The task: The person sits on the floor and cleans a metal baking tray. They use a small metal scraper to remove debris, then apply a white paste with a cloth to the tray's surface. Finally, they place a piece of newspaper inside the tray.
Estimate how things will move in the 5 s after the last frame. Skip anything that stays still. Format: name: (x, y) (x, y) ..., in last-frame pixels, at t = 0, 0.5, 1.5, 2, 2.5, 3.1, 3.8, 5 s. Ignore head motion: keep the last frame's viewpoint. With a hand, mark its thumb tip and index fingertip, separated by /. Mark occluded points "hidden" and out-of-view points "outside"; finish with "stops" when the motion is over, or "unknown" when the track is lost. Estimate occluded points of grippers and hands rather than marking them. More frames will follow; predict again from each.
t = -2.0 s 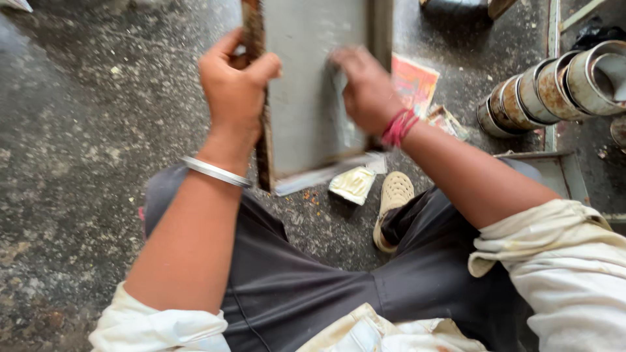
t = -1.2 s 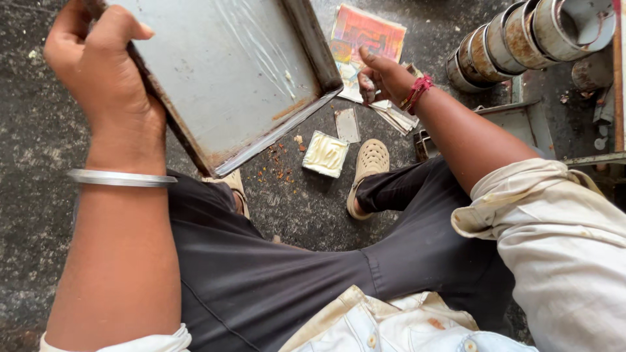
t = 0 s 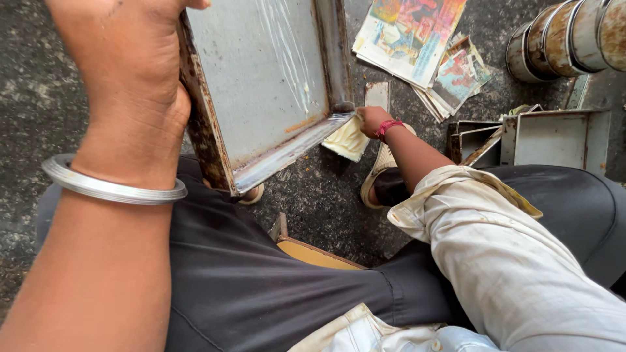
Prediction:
shallow metal baking tray: (262, 73) (271, 70) (241, 55) (250, 67) (244, 63) outside (317, 64) (303, 79)
red and pink printed newspaper sheet: (411, 31) (411, 31) (411, 31) (411, 31) (411, 31) (411, 31) (411, 31) (419, 19)
square tub of white paste: (347, 140) (347, 140) (347, 140) (354, 136) (349, 137) (364, 153) stops
left hand: outside (206, 21)/(198, 31) (176, 5)/outside (187, 18)/(165, 20) (193, 20)/(174, 10) (219, 20)/outside (303, 100)/(280, 81) (295, 103)/(276, 85)
right hand: (364, 122)/(357, 113) (351, 113)/(352, 106) (384, 136)/(389, 133) (352, 98)/(354, 113) (334, 98)/(347, 112) (471, 2)/(422, 34) (493, 9)/(495, 10) (404, 72)/(403, 52)

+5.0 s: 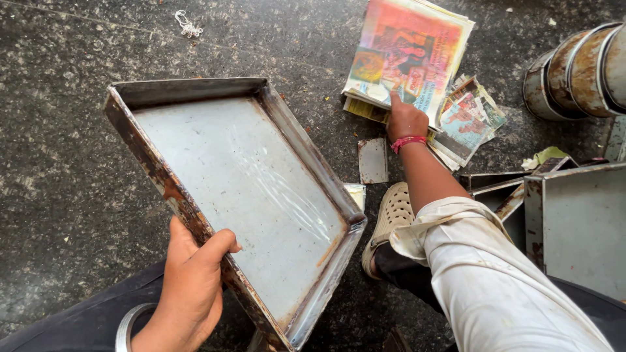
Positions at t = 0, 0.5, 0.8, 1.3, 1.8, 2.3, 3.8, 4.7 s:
shallow metal baking tray: (245, 196) (242, 203) (250, 191) (311, 199) (301, 189) (272, 150) (232, 24) (97, 112)
red and pink printed newspaper sheet: (406, 59) (381, 54) outside (227, 113) (240, 113) (251, 129) (229, 28) (98, 121)
left hand: (231, 238)/(212, 205) (219, 257)/(190, 218) (220, 253)/(193, 216) (198, 322)/(185, 259) (176, 350)/(163, 269) (158, 297)/(148, 239) (67, 126)/outside (315, 316)/(296, 181)
right hand: (394, 114)/(392, 92) (369, 98)/(375, 89) (360, 23)/(356, 10) (384, 280)/(282, 277) (396, 291)/(295, 293) (381, 287)/(289, 280) (356, 96)/(339, 86) (265, 152)/(270, 144)

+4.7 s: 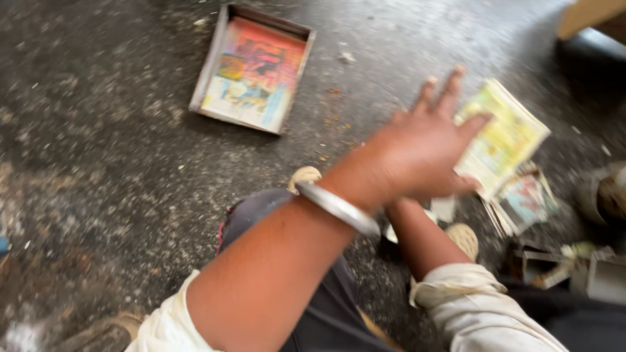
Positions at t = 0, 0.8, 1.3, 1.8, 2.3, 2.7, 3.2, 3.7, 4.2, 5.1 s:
deep metal baking tray with crusted edges: (602, 277) (602, 277) (610, 267) outside (492, 148) (413, 103) (465, 127) (498, 135) outside (527, 136)
left hand: (478, 187)/(492, 102) (475, 203)/(497, 148) (480, 211)/(512, 159) (539, 145)/(519, 149) (415, 112)/(404, 110) (384, 92)/(368, 65) (416, 99)/(408, 84) (433, 108)/(426, 91) (475, 150)/(496, 105) (443, 97)/(443, 80)
right hand: (359, 144)/(357, 143) (571, 244)/(583, 242) (545, 242)/(555, 245) outside (466, 218)/(470, 193) (451, 205)/(448, 198) (396, 221)/(401, 198) (510, 158)/(498, 142) (575, 139)/(602, 86) (578, 171)/(573, 173)

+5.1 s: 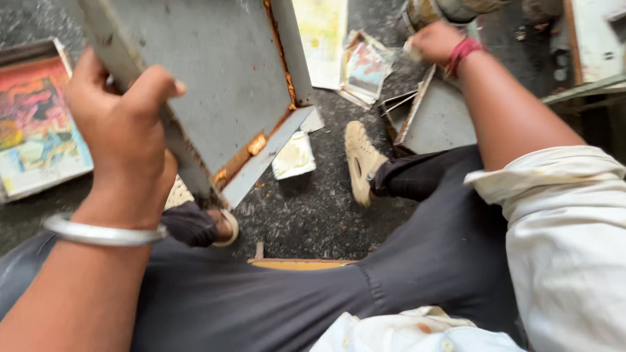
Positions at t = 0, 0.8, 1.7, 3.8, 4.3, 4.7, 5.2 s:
deep metal baking tray with crusted edges: (210, 83) (222, 102) (213, 77) (275, 77) (252, 74) (278, 71) (331, 69)
small flat metal scraper: (312, 119) (312, 119) (315, 112) (235, 4) outside outside (194, 128)
left hand: (171, 79)/(155, 63) (182, 57)/(180, 71) (194, 71)/(177, 54) (230, 65)/(176, 21) (209, 75)/(165, 31) (156, 37)/(149, 3) (151, 11)/(198, 4)
right hand: (410, 47)/(410, 51) (313, 152)/(309, 140) (321, 122)/(336, 104) outside outside (218, 18)/outside (211, 88)/(217, 45)

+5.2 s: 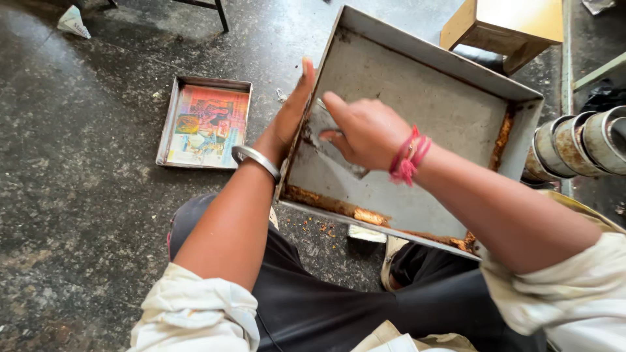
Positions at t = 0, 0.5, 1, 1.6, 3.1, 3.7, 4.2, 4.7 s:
deep metal baking tray with crusted edges: (411, 137) (420, 130) (413, 120) (422, 129) (432, 137) (415, 113) (406, 121) (409, 122)
small flat metal scraper: (335, 140) (345, 145) (324, 165) (375, 43) (384, 58) (368, 130) (356, 182) (340, 123)
left hand: (307, 63)/(331, 65) (326, 63)/(331, 54) (330, 75)/(331, 22) (336, 73)/(325, 26) (342, 68)/(353, 18) (285, 31)/(339, 23) (285, 36)/(338, 26) (292, 46)/(325, 26)
right hand: (322, 121)/(338, 96) (340, 119)/(362, 81) (320, 165)/(334, 134) (357, 51)/(382, 19) (382, 52)/(407, 23) (313, 129)/(313, 123) (359, 165)/(356, 153) (317, 107)/(335, 93)

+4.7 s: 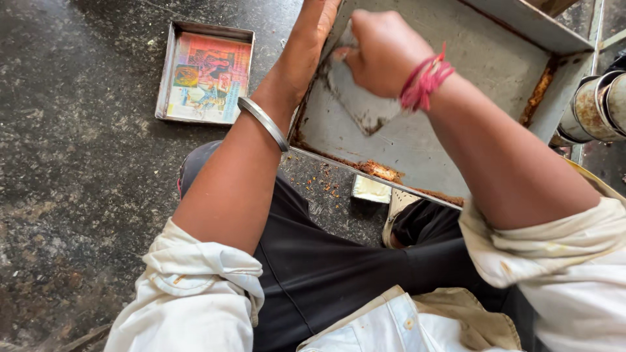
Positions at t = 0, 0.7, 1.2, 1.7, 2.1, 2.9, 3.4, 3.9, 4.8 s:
deep metal baking tray with crusted edges: (435, 88) (436, 86) (433, 90) (428, 88) (427, 91) (440, 88) (457, 90) (433, 90) (433, 88)
small flat metal scraper: (360, 86) (339, 134) (355, 130) (341, 128) (381, 110) (382, 167) (321, 135) (426, 173) (350, 144)
left hand: outside outside outside outside (325, 1)/outside outside (342, 3)/outside (324, 5)/outside (326, 16)/outside
right hand: (336, 68)/(357, 53) (318, 96)/(333, 81) (382, 122)/(362, 102) (327, 128)/(315, 118) (364, 169)/(361, 165) (398, 168)/(388, 157) (351, 142)/(336, 130) (427, 165)/(397, 159) (374, 150)/(362, 141)

